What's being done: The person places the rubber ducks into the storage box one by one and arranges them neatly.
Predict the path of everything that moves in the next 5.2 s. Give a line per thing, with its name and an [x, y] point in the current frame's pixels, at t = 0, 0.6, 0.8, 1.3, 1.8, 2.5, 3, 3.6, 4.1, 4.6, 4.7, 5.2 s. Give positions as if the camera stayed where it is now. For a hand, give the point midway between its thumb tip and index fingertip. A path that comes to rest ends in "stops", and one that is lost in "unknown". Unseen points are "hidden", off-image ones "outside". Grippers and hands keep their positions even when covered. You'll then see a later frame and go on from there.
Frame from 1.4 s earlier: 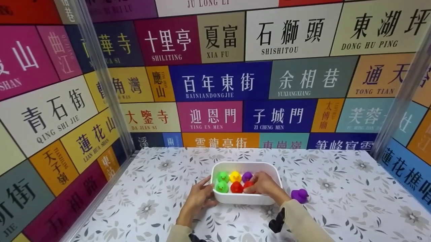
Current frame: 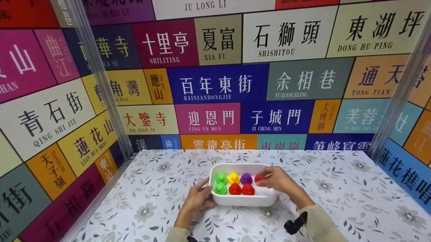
purple rubber duck: [298, 197] [298, 197] [298, 197] [298, 197] [298, 197] [298, 197] [298, 197] [295, 191] [291, 184] [281, 179] [278, 178] [270, 178]
right hand: [261, 177] [290, 171] [296, 172] [304, 179] [304, 185] [303, 188] [303, 190] [299, 185] [295, 178] [285, 174] [281, 174] [274, 173]

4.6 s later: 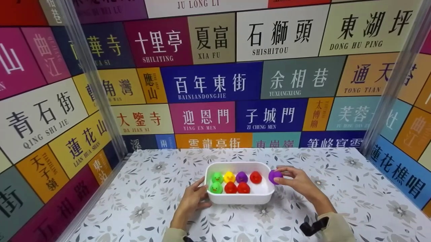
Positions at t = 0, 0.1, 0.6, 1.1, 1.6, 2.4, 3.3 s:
purple rubber duck: [275, 177] [272, 176] [265, 176] [262, 180] [259, 184] [260, 186] [258, 189]
right hand: [279, 172] [275, 171] [268, 171] [264, 175] [261, 178] [261, 182] [262, 183]

